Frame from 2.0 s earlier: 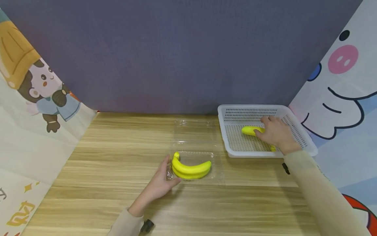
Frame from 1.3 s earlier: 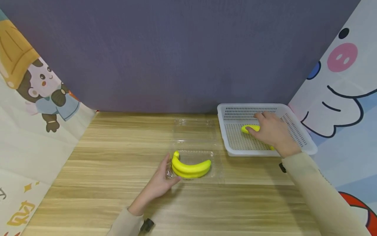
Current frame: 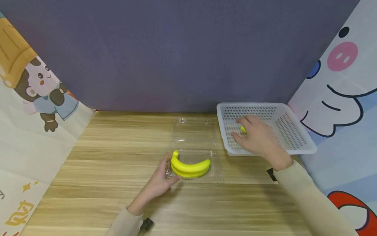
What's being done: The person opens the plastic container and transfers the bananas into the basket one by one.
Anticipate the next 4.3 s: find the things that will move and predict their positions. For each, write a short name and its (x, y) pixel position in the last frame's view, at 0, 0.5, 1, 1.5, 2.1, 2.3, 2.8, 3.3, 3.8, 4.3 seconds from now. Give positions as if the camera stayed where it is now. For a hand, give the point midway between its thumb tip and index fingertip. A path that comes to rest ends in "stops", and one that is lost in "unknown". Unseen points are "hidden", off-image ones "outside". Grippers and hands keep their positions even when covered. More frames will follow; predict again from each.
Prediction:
right hand: (238, 129) (231, 134) (225, 138) (216, 145) (208, 151) (206, 153) (199, 156) (196, 158) (191, 162) (189, 167)

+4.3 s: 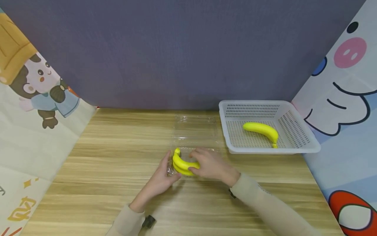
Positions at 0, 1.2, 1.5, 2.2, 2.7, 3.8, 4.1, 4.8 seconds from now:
bunch of yellow bananas: (191, 168) (193, 164) (193, 164) (193, 161) (193, 159) (196, 153) (198, 149) (203, 144)
right hand: (190, 165) (192, 165) (191, 167) (191, 164) (193, 162) (198, 155) (199, 151) (205, 146)

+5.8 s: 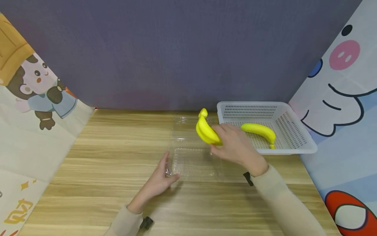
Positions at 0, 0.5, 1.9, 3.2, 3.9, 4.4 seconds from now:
bunch of yellow bananas: (212, 138) (217, 134) (233, 127) (242, 125) (243, 127) (242, 129)
right hand: (214, 140) (220, 136) (235, 127) (244, 127) (245, 128) (243, 131)

